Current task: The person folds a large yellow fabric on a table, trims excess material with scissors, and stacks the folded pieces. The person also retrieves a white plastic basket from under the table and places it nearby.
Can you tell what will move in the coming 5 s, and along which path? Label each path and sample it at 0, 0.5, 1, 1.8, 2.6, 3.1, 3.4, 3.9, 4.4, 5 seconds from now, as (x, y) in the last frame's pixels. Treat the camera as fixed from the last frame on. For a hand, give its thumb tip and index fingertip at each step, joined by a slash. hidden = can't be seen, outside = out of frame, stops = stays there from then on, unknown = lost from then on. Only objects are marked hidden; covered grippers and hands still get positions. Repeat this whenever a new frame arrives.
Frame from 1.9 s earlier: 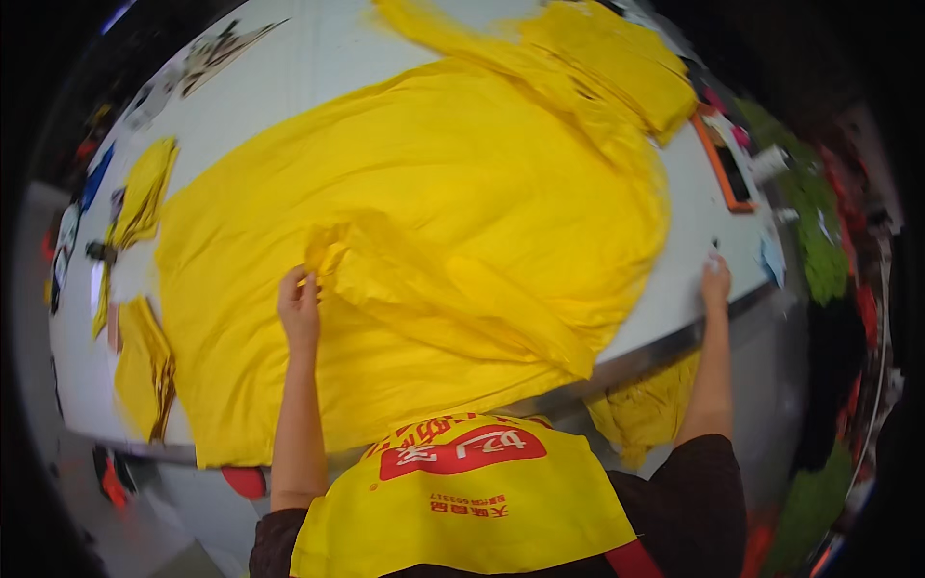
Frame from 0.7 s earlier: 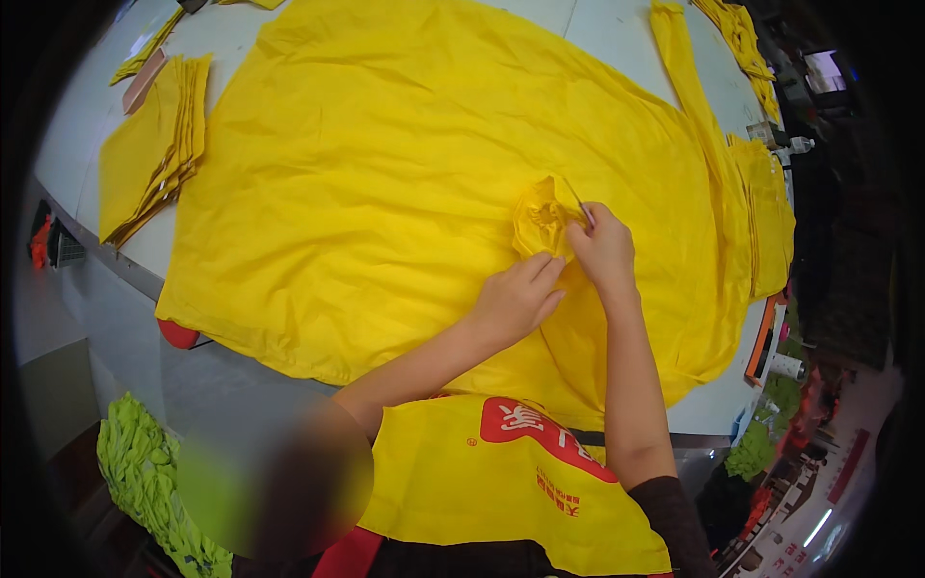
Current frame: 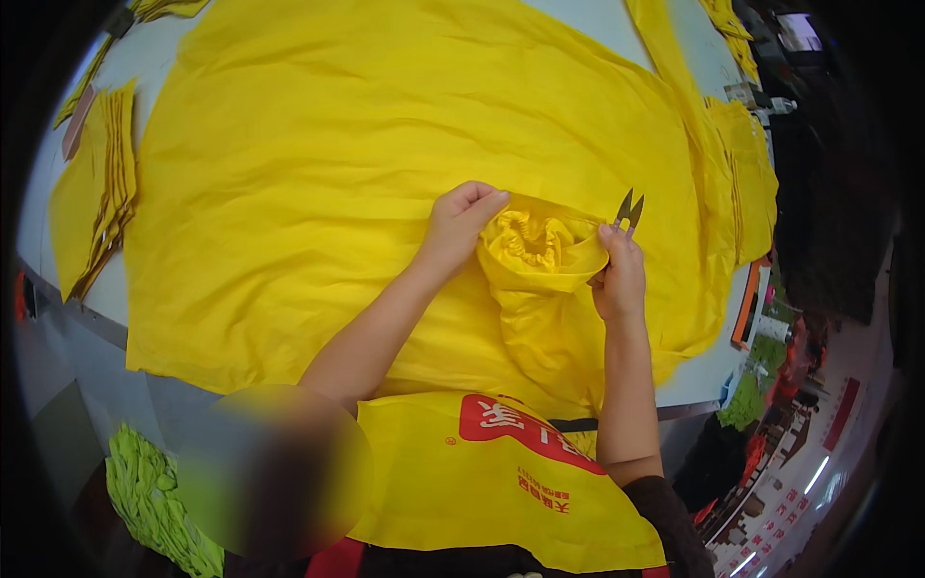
large yellow long-sleeved garment: (419, 202) (439, 215) (460, 242) (484, 292) (488, 298) (510, 306) (517, 328) (505, 330) (488, 316) (444, 294)
pink-handled thread snips: (624, 221) (632, 262) (600, 321) (631, 360) (637, 343) (567, 394) (634, 369) (577, 387) (517, 391) (456, 369)
left hand: (499, 194)/(504, 203) (494, 243)/(494, 246) (514, 273)/(507, 289) (514, 367)/(522, 365) (516, 356)/(514, 352) (513, 400)/(514, 386) (476, 438)/(489, 441) (441, 441)/(458, 447) (422, 407)/(440, 407) (408, 342)/(413, 343)
right hand: (603, 226)/(604, 245) (607, 266)/(606, 286) (561, 352)/(567, 330) (590, 377)/(586, 361) (606, 353)/(596, 359) (560, 403)/(559, 414) (605, 382)/(605, 395) (556, 401)/(548, 374) (499, 420)/(499, 417) (473, 391)/(471, 380)

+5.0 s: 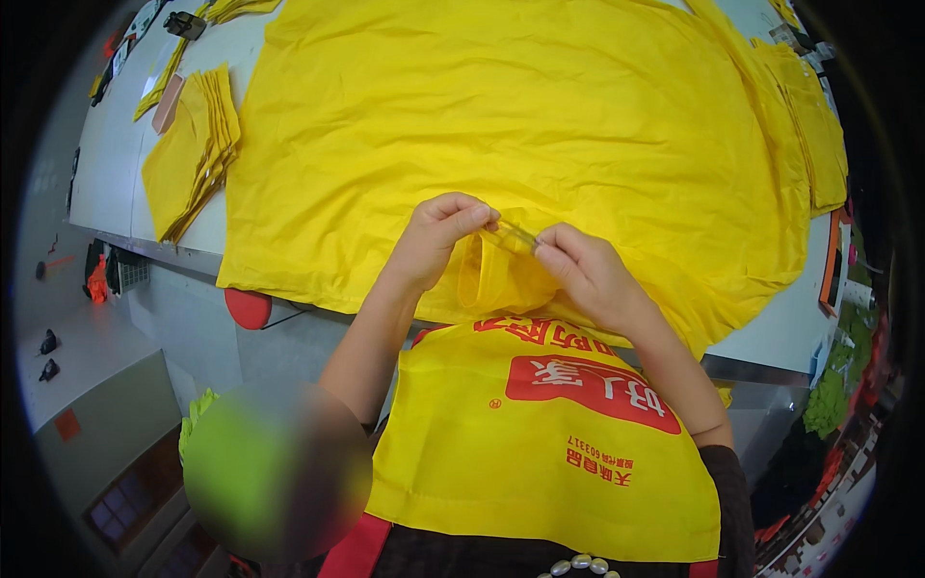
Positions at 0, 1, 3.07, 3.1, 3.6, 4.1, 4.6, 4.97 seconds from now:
large yellow long-sleeved garment: (513, 171) (503, 170) (452, 182) (451, 181) (445, 176) (440, 182) (461, 179) (475, 174)
pink-handled thread snips: (526, 237) (537, 224) (482, 187) (485, 187) (495, 180) (539, 213) (579, 206) (579, 213)
left hand: (482, 215)/(488, 218) (362, 200)/(341, 181) (422, 216)/(443, 227) (426, 212)/(449, 224) (485, 220)/(488, 226) (495, 228)/(506, 229) (514, 228)/(517, 208) (520, 222)/(531, 232)
right hand: (541, 252)/(544, 255) (517, 247)/(525, 217) (483, 207)/(496, 195) (487, 205)/(502, 192) (481, 209)/(494, 171) (520, 249)/(547, 233) (563, 236)/(563, 230) (563, 243)/(560, 233)

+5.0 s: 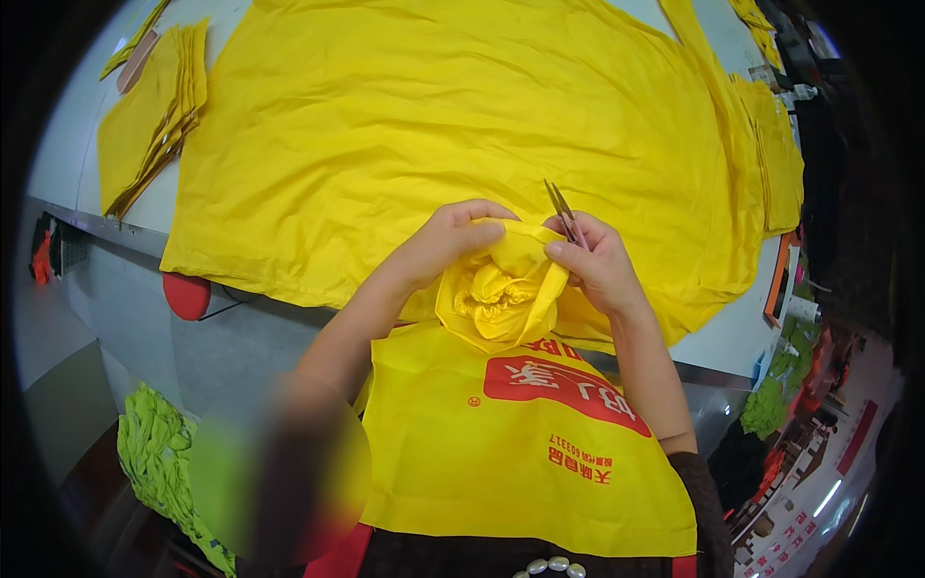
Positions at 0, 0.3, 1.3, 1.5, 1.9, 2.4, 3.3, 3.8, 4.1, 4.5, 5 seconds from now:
large yellow long-sleeved garment: (462, 166) (473, 168) (497, 173) (495, 176) (502, 177) (507, 182) (575, 181) (589, 199) (599, 195) (576, 193) (529, 177)
pink-handled thread snips: (565, 217) (601, 216) (600, 267) (597, 270) (603, 264) (608, 276) (753, 286) (742, 317) (735, 335) stops
left hand: (504, 220)/(512, 231) (509, 233)/(517, 241) (524, 248)/(529, 256) (526, 249)/(532, 260) (525, 251)/(535, 261) (529, 265)/(549, 258) (449, 255)/(463, 249) (409, 178)/(401, 179) (385, 169)/(388, 155) (350, 276)/(348, 261) (291, 265)/(263, 264)
right hand: (547, 244)/(542, 235) (591, 238)/(580, 235) (590, 284)/(598, 268) (589, 284)/(595, 271) (588, 276)/(590, 264) (602, 281)/(598, 283) (744, 286)/(739, 281) (727, 293)/(738, 285) (695, 273)/(698, 277) (682, 257)/(699, 242) (664, 330)/(668, 301)

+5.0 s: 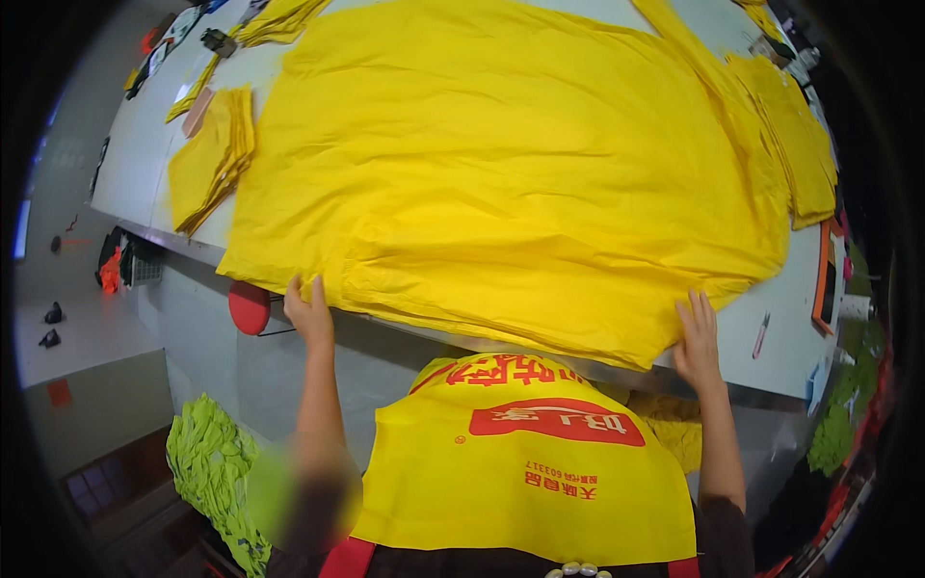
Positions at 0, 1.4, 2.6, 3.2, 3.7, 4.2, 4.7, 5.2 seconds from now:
large yellow long-sleeved garment: (506, 188) (509, 152) (548, 172) (577, 169) (553, 172) (512, 169) (480, 159) (475, 167)
left hand: (319, 278)/(299, 276) (356, 148)/(344, 133) (640, 149)/(639, 105) (580, 66)/(596, 73) (491, 35)/(501, 41) (363, 126)/(353, 124) (346, 108)/(354, 121) (389, 109)/(373, 108)
right hand: (684, 339)/(681, 303) (691, 232)/(706, 213) (681, 55)/(679, 60) (630, 73)/(619, 59) (725, 195)/(730, 162) (708, 186)/(709, 157) unknown

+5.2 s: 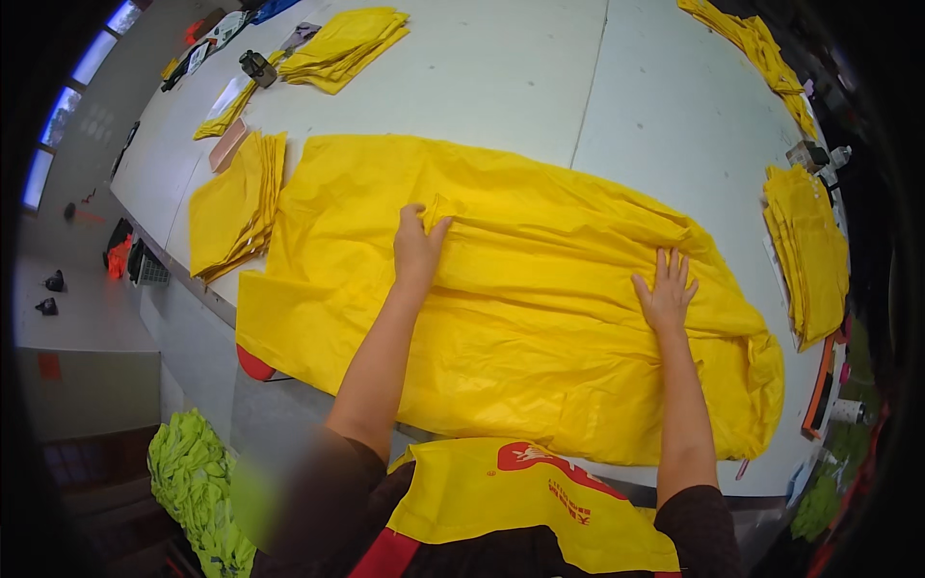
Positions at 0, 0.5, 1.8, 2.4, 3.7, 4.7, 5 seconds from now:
large yellow long-sleeved garment: (520, 296) (525, 296) (506, 313) (483, 337) (441, 327) (491, 344) (474, 345)
left hand: (442, 217)/(425, 210) (396, 167)/(403, 190) (301, 240)/(313, 232) (325, 342)/(328, 316) (298, 289)/(292, 283) (422, 311)/(425, 278) (428, 334)/(429, 300)

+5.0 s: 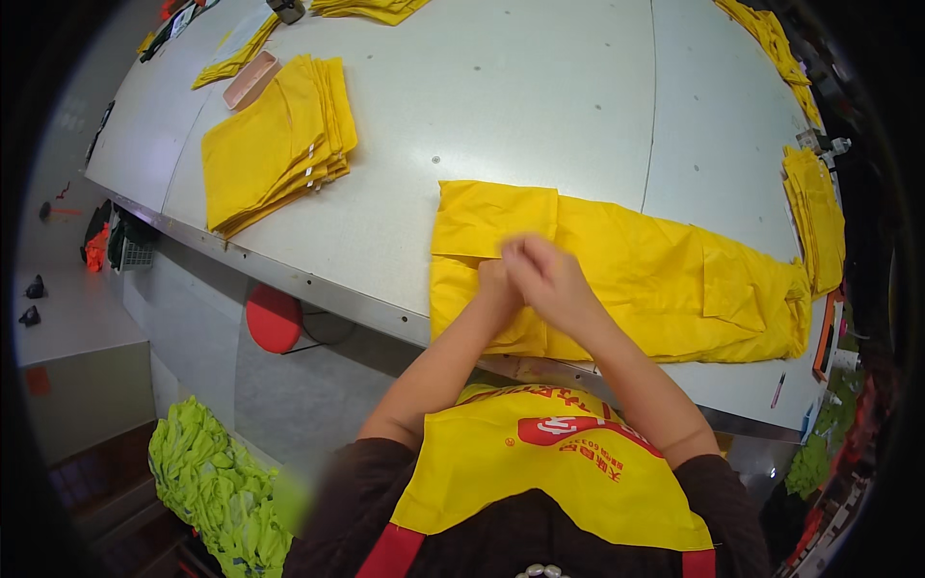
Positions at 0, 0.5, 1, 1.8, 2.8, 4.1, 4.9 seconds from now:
large yellow long-sleeved garment: (614, 277) (619, 289) (660, 291) (650, 295) (655, 300) (675, 320) (716, 312)
left hand: (541, 272)/(535, 237) (453, 306)/(452, 284) (553, 344)/(569, 323) unknown
right hand: (506, 265)/(500, 252) (438, 258)/(473, 253) (458, 194)/(429, 165) (747, 288)/(759, 286) (742, 326)/(736, 333) (719, 332)/(744, 321) (681, 300)/(664, 279)

